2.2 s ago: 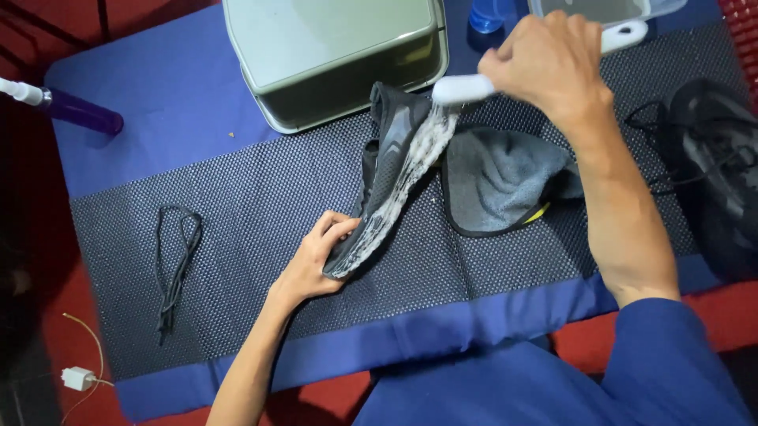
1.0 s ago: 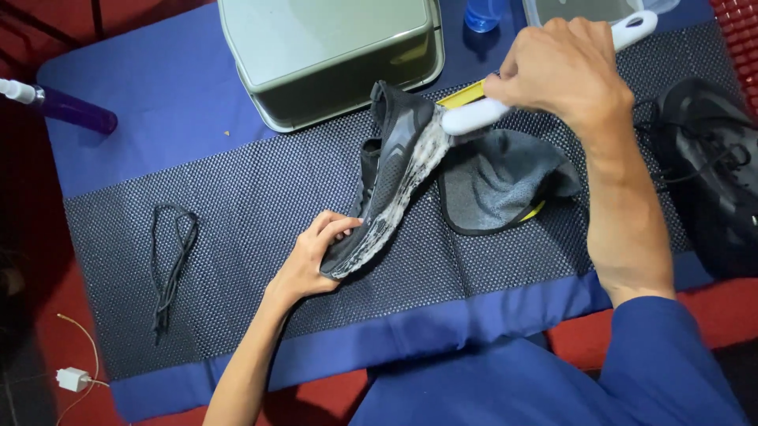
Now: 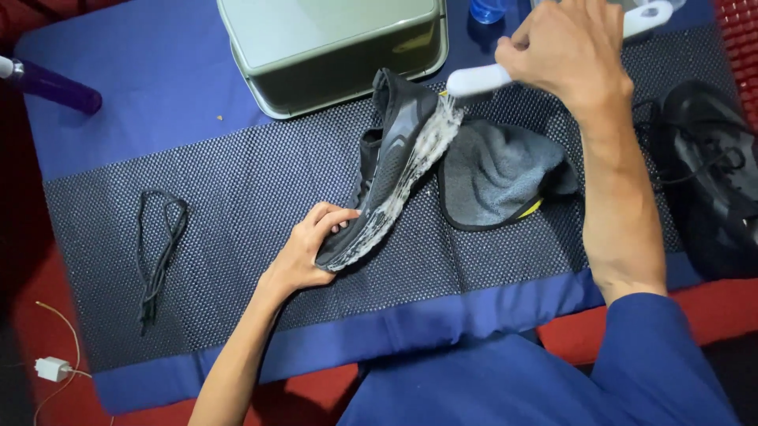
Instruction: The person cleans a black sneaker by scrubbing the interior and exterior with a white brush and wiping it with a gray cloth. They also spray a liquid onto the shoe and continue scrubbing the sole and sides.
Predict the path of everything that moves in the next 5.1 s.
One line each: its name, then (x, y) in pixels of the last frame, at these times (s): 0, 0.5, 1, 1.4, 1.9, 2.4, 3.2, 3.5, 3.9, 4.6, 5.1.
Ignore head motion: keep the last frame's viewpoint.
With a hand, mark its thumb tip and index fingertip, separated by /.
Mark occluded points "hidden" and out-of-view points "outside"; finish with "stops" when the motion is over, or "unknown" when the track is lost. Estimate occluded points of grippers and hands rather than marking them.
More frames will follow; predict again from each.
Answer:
white long-handled brush: (559, 50) (545, 52) (548, 45) (522, 71) (521, 74) (521, 72) (505, 88) (526, 58) (518, 80) (529, 74) (530, 72)
right hand: (501, 41)/(513, 54) (487, 44)/(503, 52) (488, 31)/(512, 37) (450, 74)/(481, 82) (453, 75)/(474, 81) (455, 67)/(484, 84) (435, 93)/(463, 101) (460, 54)/(488, 63) (452, 74)/(476, 83) (467, 62)/(479, 62) (464, 59)/(479, 56)

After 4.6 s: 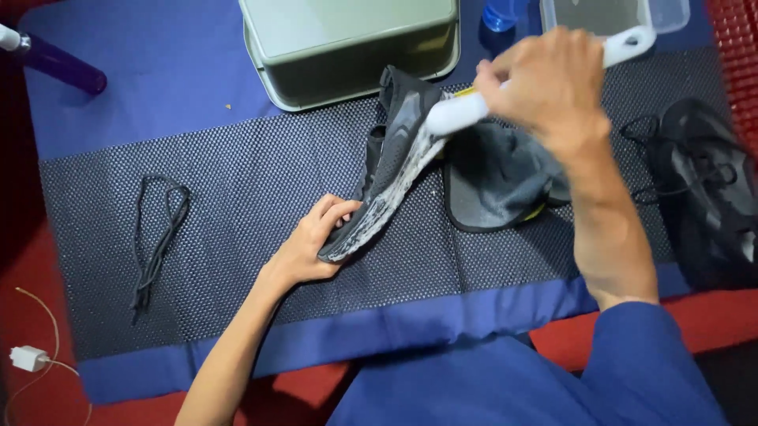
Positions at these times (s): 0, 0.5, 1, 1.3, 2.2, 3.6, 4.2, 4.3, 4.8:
white long-handled brush: (540, 80) (541, 78) (532, 86) (517, 103) (527, 92) (518, 101) (505, 105) (484, 126) (486, 117)
right hand: (481, 65)/(492, 66) (478, 62)/(492, 61) (471, 70)/(480, 72) (455, 92)/(467, 96) (463, 76)/(477, 77) (454, 90)/(467, 88) (445, 95)/(464, 103) (417, 123)/(440, 136) (430, 107)/(450, 120)

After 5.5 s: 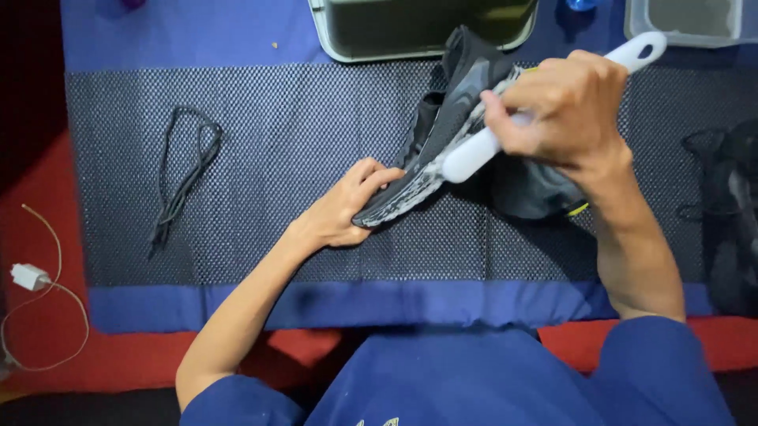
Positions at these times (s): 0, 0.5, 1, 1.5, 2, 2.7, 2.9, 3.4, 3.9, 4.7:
white long-handled brush: (554, 106) (524, 137) (527, 133) (544, 141) (539, 145) (497, 150) (463, 171) (483, 158) (435, 176) (473, 136)
black sneaker with soapy sole: (445, 128) (447, 125) (443, 127) (447, 131) (442, 133) (435, 131) (439, 131) (438, 129) (438, 119) (437, 100)
left hand: (382, 208)/(400, 174) (386, 214)/(402, 175) (380, 215)/(402, 177) (377, 223)/(401, 176) (383, 225)/(402, 181) (382, 237)/(402, 178) (394, 236)/(403, 182) (379, 228)/(399, 177) (386, 216)/(389, 202) (388, 224)/(375, 221)
right hand: (488, 87)/(504, 106) (450, 124)/(481, 148) (452, 119)/(480, 143) (476, 116)/(508, 152) (474, 119)/(498, 147) (424, 138)/(455, 161) (382, 175)/(417, 190) (406, 147)/(435, 167) (361, 171)/(387, 199) (400, 134)/(434, 138)

